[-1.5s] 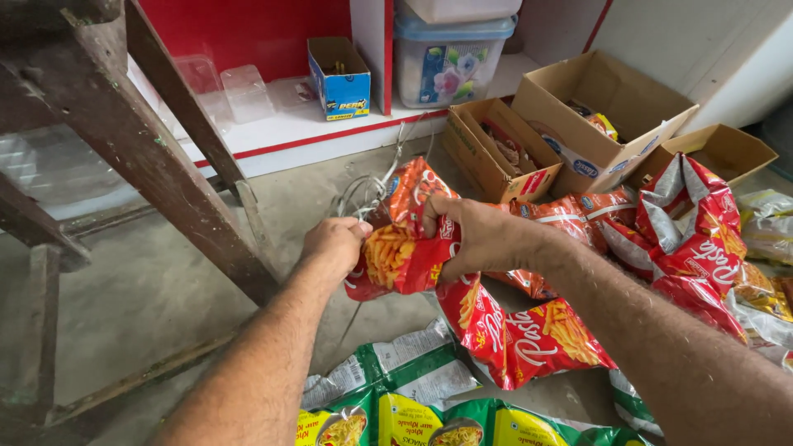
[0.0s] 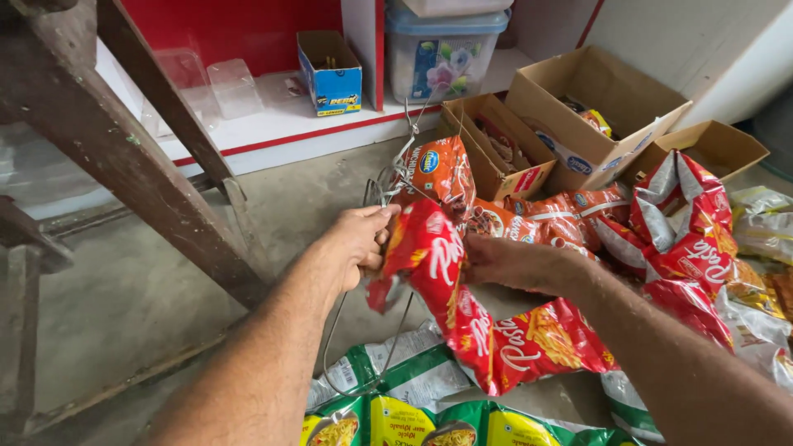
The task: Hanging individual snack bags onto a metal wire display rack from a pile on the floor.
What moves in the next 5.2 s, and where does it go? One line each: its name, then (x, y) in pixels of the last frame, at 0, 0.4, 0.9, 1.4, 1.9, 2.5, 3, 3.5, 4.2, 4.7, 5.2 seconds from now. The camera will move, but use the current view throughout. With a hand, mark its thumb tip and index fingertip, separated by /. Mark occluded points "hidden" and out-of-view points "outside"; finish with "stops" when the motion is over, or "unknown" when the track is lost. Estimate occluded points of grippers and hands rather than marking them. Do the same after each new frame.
metal wire display rack: (384, 217) (385, 218) (392, 213) (395, 204) (392, 207) (395, 190) (425, 139) (413, 130) (434, 124) (420, 123) (417, 124)
strip of red Pasta snack bags: (452, 297) (482, 268) (452, 297) (449, 292) (467, 279) (471, 257) (464, 271) (452, 305) (472, 247) (456, 285) (463, 263)
strip of orange snack bags: (496, 223) (496, 223) (496, 223) (496, 223) (496, 223) (496, 223) (558, 205) (542, 188) (565, 194) (537, 174) (527, 185)
left hand: (386, 214)/(399, 211) (386, 216)/(399, 216) (398, 212)/(411, 219) (389, 204)/(404, 202) (384, 211)/(397, 214) (392, 202)/(402, 206) (422, 140)/(438, 144) (407, 133)/(421, 137) (430, 134)/(446, 146) (416, 126)/(429, 129) (410, 130)/(423, 135)
right hand: (459, 279)/(445, 260) (461, 224)/(467, 222) (431, 206)/(427, 167) (461, 299)/(443, 265) (460, 273)/(463, 227) (424, 183)/(443, 166) (472, 138)/(495, 122) (477, 315)/(445, 289) (437, 137)/(471, 114) (478, 206)/(478, 166) (492, 242)/(490, 248)

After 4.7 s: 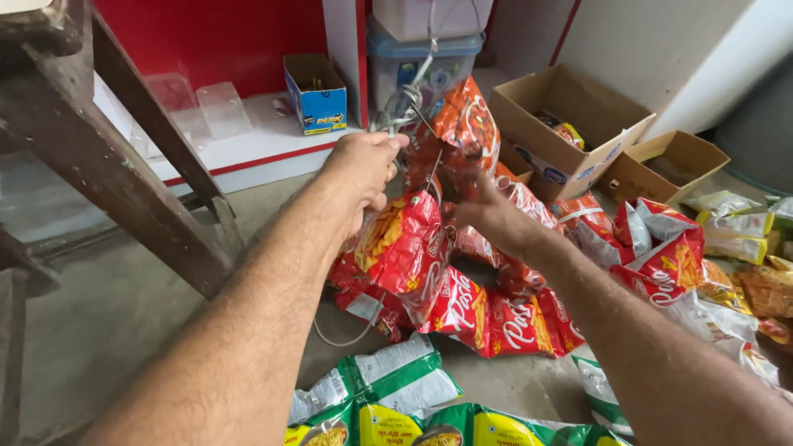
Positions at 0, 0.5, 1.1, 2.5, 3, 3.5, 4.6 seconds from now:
metal wire display rack: (399, 139) (396, 140) (412, 142) (396, 122) (396, 123) (431, 127) (407, 112)
strip of red Pasta snack bags: (440, 291) (445, 269) (481, 241) (445, 278) (439, 256) (479, 244) (438, 292)
strip of orange snack bags: (496, 180) (488, 189) (464, 136) (497, 189) (496, 177) (556, 205) (503, 190)
left hand: (395, 142)/(408, 144) (390, 146)/(402, 150) (412, 159)/(417, 151) (395, 131)/(408, 124) (396, 136)/(407, 129) (427, 143)/(442, 138) (404, 123)/(416, 114)
right hand: (457, 214)/(456, 178) (472, 247)/(470, 254) (450, 157)/(475, 167) (468, 278)/(459, 245) (444, 214)/(433, 214) (444, 156)/(482, 132) (461, 304)/(448, 273)

